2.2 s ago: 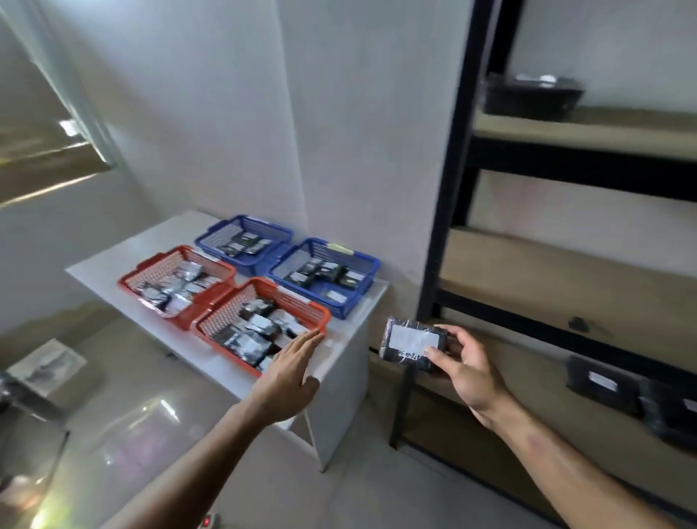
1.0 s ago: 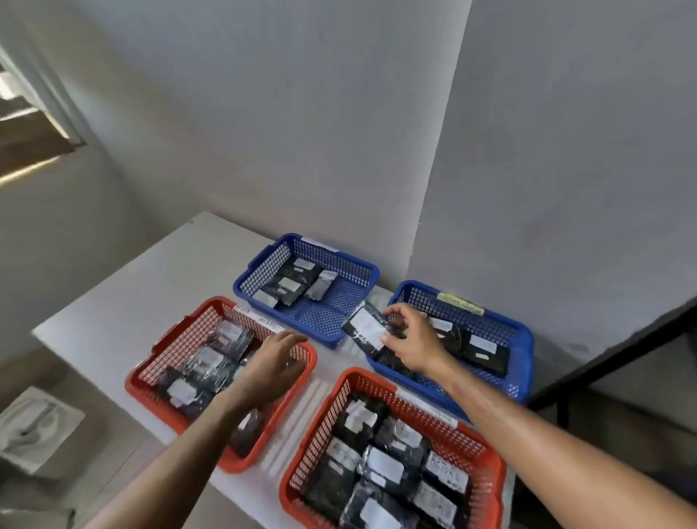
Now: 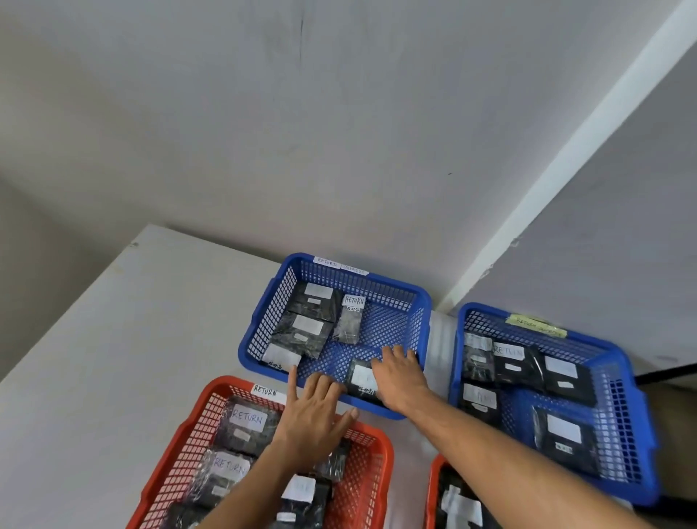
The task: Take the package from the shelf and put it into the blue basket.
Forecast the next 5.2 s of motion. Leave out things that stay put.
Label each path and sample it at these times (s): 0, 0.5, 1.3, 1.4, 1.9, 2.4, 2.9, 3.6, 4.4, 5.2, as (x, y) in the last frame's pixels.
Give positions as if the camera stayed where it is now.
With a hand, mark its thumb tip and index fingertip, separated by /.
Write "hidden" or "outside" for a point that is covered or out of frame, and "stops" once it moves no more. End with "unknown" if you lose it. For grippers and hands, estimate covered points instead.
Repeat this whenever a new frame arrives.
left hand: (355, 407)/(339, 400) (409, 427)/(397, 382) outside outside outside outside outside outside outside outside
right hand: (387, 384)/(382, 363) (473, 404)/(470, 371) outside outside outside outside outside outside (675, 469)/(672, 459) outside

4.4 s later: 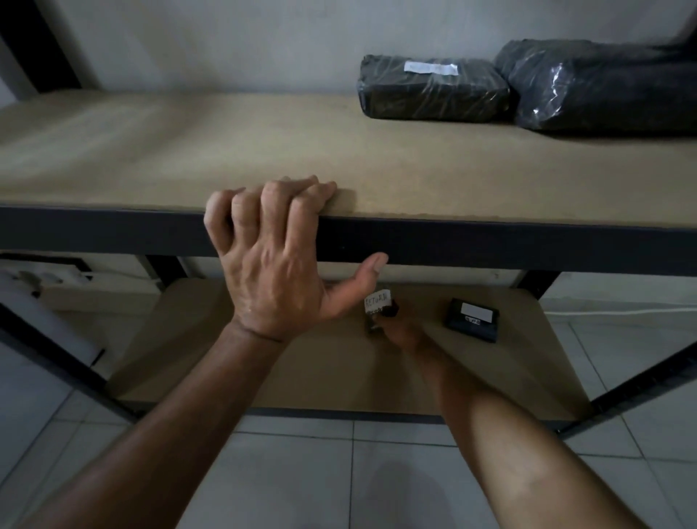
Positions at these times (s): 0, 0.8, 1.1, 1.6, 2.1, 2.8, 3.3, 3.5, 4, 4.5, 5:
small package with large RETURN label: (379, 309) hidden hidden hidden hidden hidden outside outside outside outside outside
right hand: (372, 316)/(379, 308) (54, 333)/(109, 268) unknown

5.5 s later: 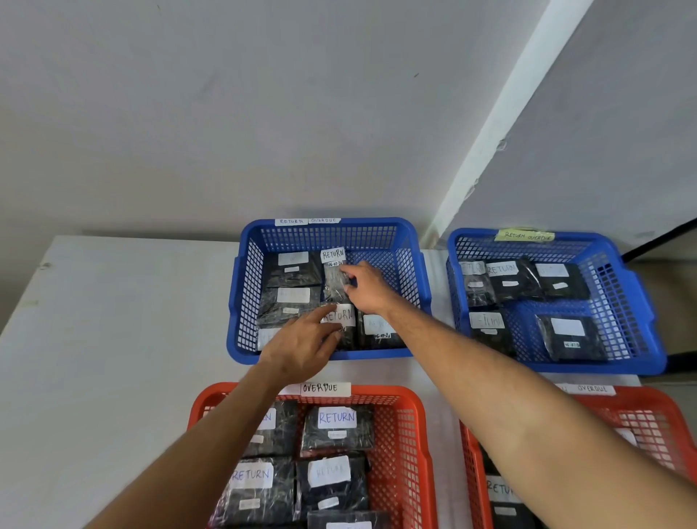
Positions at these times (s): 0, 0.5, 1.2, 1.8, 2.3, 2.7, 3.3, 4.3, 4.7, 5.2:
flat black package with two labels: hidden hidden hidden hidden hidden hidden hidden outside (688, 330) outside
left hand: (339, 331)/(341, 330) (341, 332)/(343, 317) outside/(663, 388) outside outside outside outside outside outside outside
right hand: (345, 287)/(339, 265) (370, 282)/(369, 254) outside outside outside outside outside outside (687, 337)/(688, 332) outside

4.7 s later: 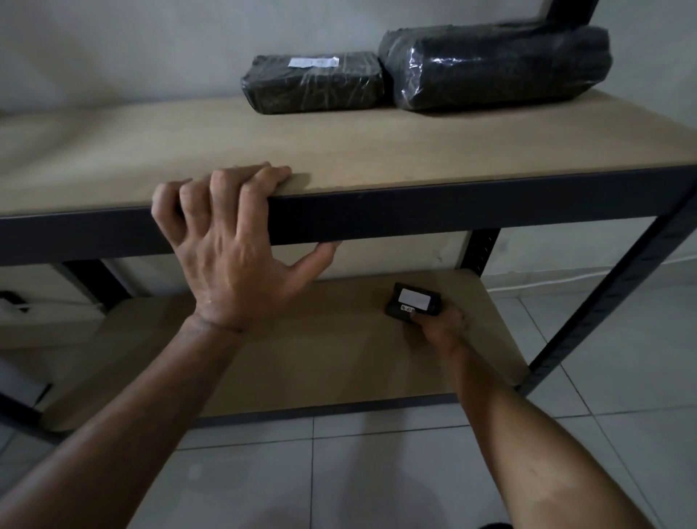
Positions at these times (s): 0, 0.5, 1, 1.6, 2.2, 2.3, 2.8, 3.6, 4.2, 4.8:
flat black package with two labels: (414, 304) (402, 324) hidden hidden hidden hidden hidden hidden outside outside
left hand: (325, 223)/(262, 178) (338, 249)/(274, 179) (73, 45)/(200, 46) unknown
right hand: (408, 316)/(424, 310) (418, 337)/(422, 330) unknown

